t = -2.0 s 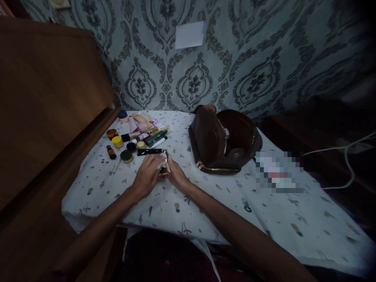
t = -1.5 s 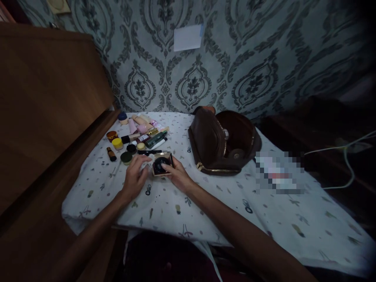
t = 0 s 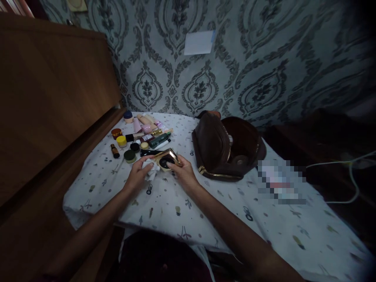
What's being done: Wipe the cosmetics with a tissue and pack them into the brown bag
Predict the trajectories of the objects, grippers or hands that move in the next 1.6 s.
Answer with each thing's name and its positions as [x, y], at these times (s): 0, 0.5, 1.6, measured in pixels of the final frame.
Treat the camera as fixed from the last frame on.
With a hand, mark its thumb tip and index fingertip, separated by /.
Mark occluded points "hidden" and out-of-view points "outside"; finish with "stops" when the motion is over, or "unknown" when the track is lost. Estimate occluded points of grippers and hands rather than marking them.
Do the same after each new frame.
black and gold square compact: [167, 160] [176, 153] [225, 118]
white tissue: [150, 167] [158, 167] [168, 167]
left hand: [155, 162]/[155, 157] [164, 162]/[164, 157] [172, 165]/[175, 160]
right hand: [167, 163]/[170, 159] [177, 154]/[177, 151] [226, 123]/[225, 117]

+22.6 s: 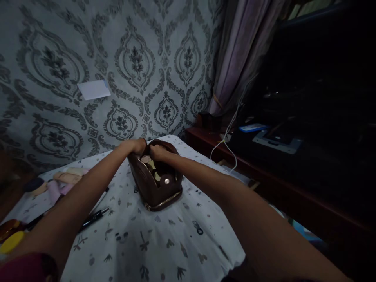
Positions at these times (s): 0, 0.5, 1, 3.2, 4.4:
right hand: [149, 157]/[151, 153] [156, 163]/[152, 154] [155, 158]/[153, 155] [157, 159]/[155, 155] [154, 169]/[153, 162]

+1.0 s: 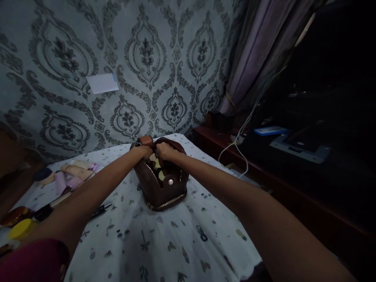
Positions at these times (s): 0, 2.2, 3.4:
right hand: [160, 156]/[158, 153] [163, 157]/[161, 153] [159, 168]/[158, 160]

